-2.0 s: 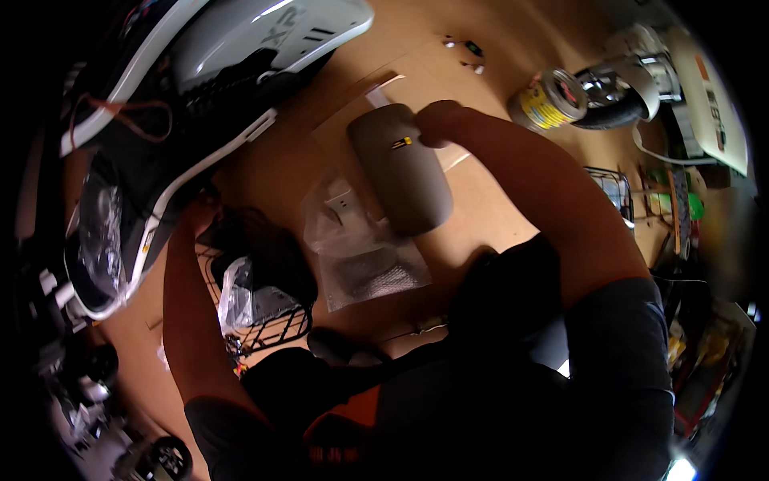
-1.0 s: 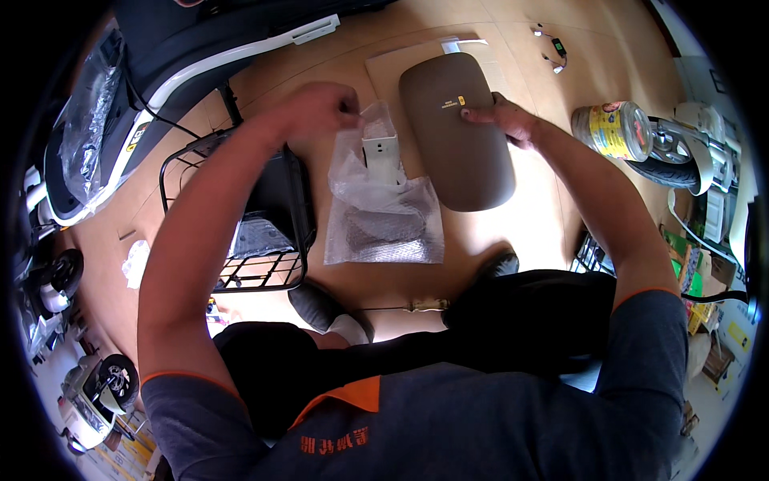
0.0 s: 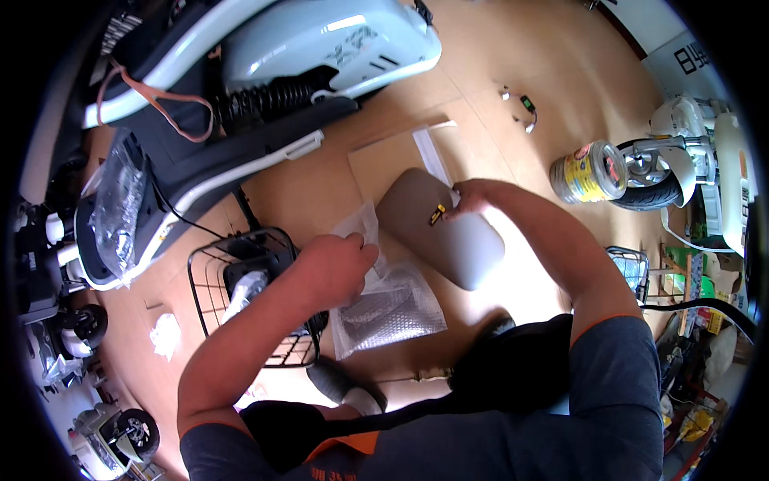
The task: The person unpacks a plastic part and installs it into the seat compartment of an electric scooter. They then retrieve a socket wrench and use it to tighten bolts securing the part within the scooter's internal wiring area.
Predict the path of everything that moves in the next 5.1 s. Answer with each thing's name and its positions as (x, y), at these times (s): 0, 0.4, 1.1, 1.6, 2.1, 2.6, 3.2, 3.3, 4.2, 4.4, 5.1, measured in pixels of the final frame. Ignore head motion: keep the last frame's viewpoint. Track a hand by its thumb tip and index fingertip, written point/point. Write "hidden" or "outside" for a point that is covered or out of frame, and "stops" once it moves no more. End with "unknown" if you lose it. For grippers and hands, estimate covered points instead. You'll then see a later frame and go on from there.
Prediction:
brown seat cushion with yellow label: (440, 228) (441, 175) stops
brown backrest with white metal bracket: (380, 301) (366, 272) (366, 262) (371, 223) (372, 217) (383, 162) (381, 194) (378, 196) (366, 210) (435, 175) hidden
clear bubble wrap bag: (382, 301) (369, 269) (370, 259) (379, 222) (374, 222) (362, 203) (412, 230) (419, 233) (400, 260) stops
left hand: (354, 277)/(357, 262) (345, 253)/(346, 239) (346, 248)/(342, 213) (345, 220)/(307, 194) (296, 223)/(298, 216) (252, 221)/(254, 213) (362, 169)/(338, 130) (366, 161)/(333, 139) (313, 250)/(327, 185) (344, 195)/(350, 103) outside
right hand: (444, 224)/(455, 196) (385, 228)/(378, 201) (387, 229)/(374, 214) (402, 164)/(406, 153) (430, 143)/(441, 142) (472, 103)/(486, 104) (450, 133)/(470, 137) (453, 140)/(466, 142) (465, 274)/(398, 222) (443, 230)/(405, 176) unknown

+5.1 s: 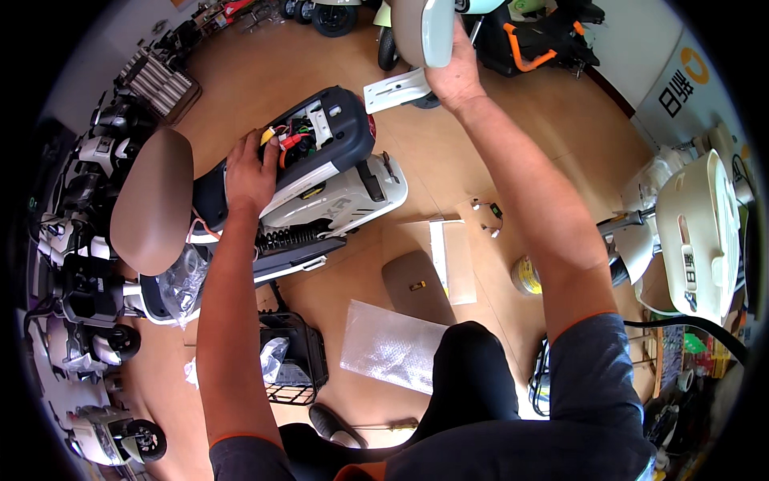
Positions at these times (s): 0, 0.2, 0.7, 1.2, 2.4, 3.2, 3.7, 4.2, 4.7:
brown backrest with white metal bracket: (423, 30) (413, 28) (387, 26) (390, 25) (387, 33) (362, 22) stops
left hand: (273, 140)/(261, 129) (272, 144)/(260, 134) (279, 143)/(270, 130) (284, 142)/(271, 133) (277, 151)/(264, 137) (325, 174)/(319, 136) (317, 179)/(301, 149) (298, 419)/(303, 416) (267, 414)/(271, 414)
right hand: (414, 34)/(421, 8) (396, 43)/(395, 28) (387, 53)/(382, 35) (373, 93)/(375, 83) (376, 104)/(369, 92) (402, 122)/(430, 101) (343, 116)/(336, 92) (347, 113)/(355, 79) (361, 95)/(373, 70)

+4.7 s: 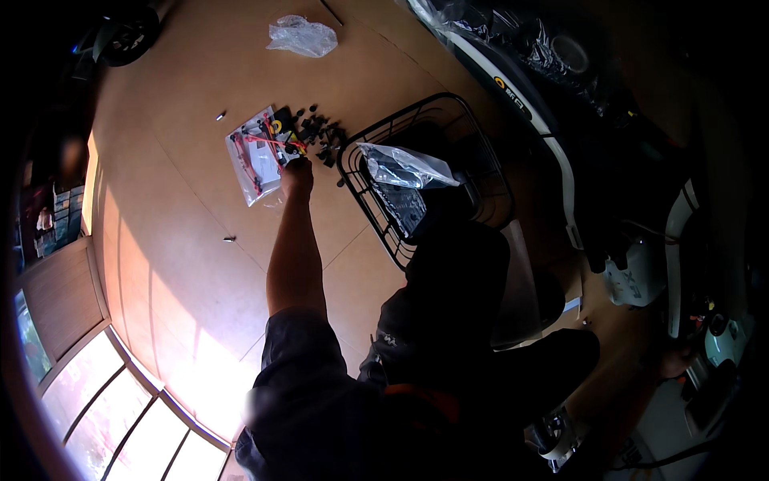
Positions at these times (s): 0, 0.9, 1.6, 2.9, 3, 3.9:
left hand: (305, 161)/(306, 162) (323, 134)/(314, 132) (342, 132)/(332, 130) (339, 122)/(329, 123) (337, 121)/(327, 123) (644, 291)/(639, 276)
right hand: (693, 344)/(701, 335) (694, 361)/(703, 353) (693, 360)/(706, 347) (688, 364)/(700, 355) (688, 360)/(701, 351) (682, 342)/(697, 347)

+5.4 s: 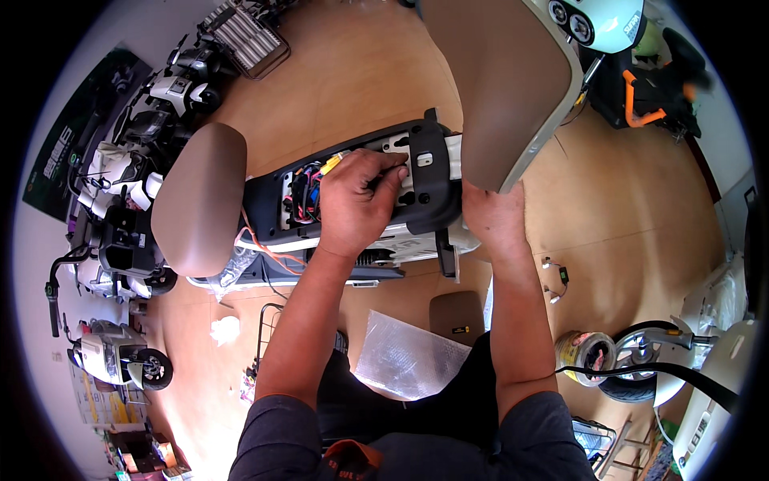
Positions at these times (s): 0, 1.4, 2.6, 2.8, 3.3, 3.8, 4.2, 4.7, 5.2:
brown backrest with white metal bracket: (507, 84) (512, 92) (522, 89) (524, 89) (518, 91) (512, 90) (509, 90) stops
right hand: (463, 164)/(479, 121) (469, 167)/(477, 124) (471, 166)/(467, 148) (471, 165)/(467, 146) (472, 165)/(472, 138) (470, 167)/(475, 126) stops

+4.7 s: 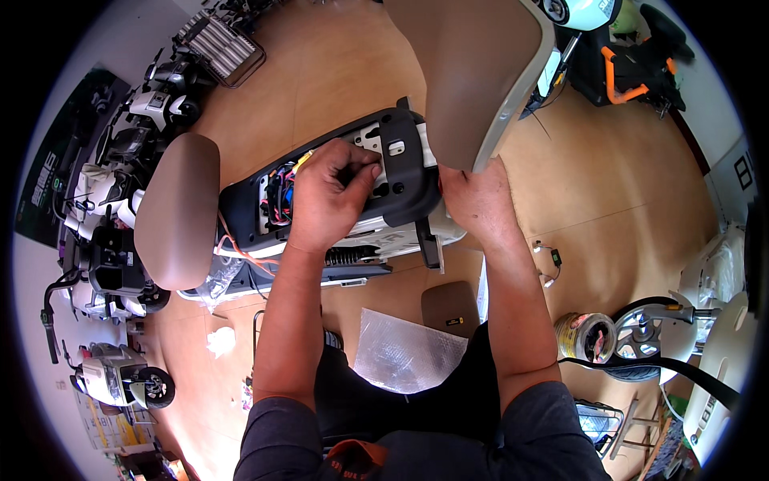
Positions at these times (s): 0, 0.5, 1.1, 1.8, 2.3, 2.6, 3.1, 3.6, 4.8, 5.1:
brown backrest with white metal bracket: (475, 70) (475, 69) (477, 66) (490, 57) (485, 50) (479, 51) (473, 52) (467, 54) (482, 66) (501, 41)
small dark bolt: hidden hidden hidden hidden hidden hidden (323, 133) (344, 121) (379, 130) (380, 133)
left hand: (375, 170)/(370, 164) (378, 165)/(367, 164) (377, 165)/(368, 164) (377, 166)/(371, 162) (373, 160)/(371, 156) (323, 182)/(328, 151) (297, 136)/(314, 126) (333, 120)/(349, 122) (383, 135)/(366, 131) (381, 141)/(376, 133)
right hand: (442, 151)/(447, 104) (443, 151)/(446, 108) (445, 151)/(449, 108) (445, 147)/(443, 127) (444, 142)/(446, 122) (445, 143)/(447, 116) (444, 143)/(449, 107) (442, 144)/(450, 104) (448, 136)/(451, 115) (447, 127)/(455, 146)

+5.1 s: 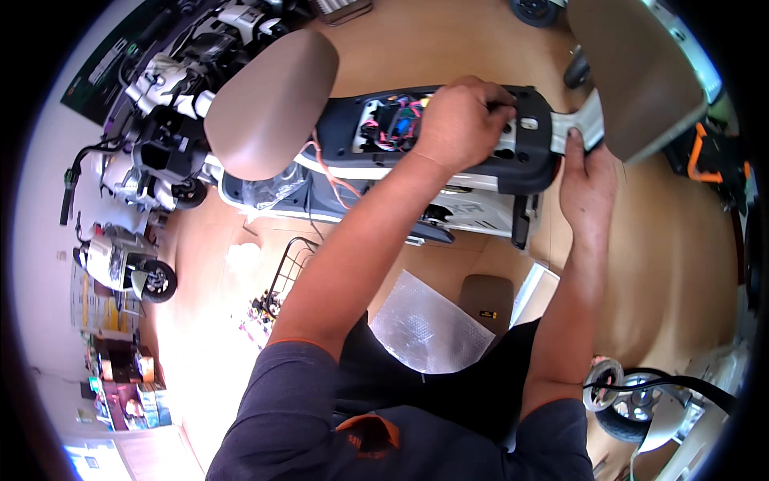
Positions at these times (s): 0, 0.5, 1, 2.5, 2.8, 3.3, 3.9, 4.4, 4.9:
brown backrest with white metal bracket: (637, 78) (636, 75) (636, 87) (632, 90) (620, 79) (614, 71) (606, 68) (599, 67) (600, 80)
left hand: (508, 113)/(504, 104) (507, 114)/(500, 104) (500, 110)/(493, 102) (503, 111)/(498, 101) (491, 96)/(493, 90) (524, 107)/(515, 106) (519, 126)/(526, 119) (517, 119)/(523, 108) (526, 121)/(521, 114)
right hand: (573, 127)/(568, 147) (574, 126)/(566, 155) (571, 135)/(567, 126) (569, 130)/(569, 114) (565, 136)/(568, 119) (567, 132)/(560, 142) (561, 140)/(563, 123) (560, 138)/(566, 117) (563, 136)/(572, 109)

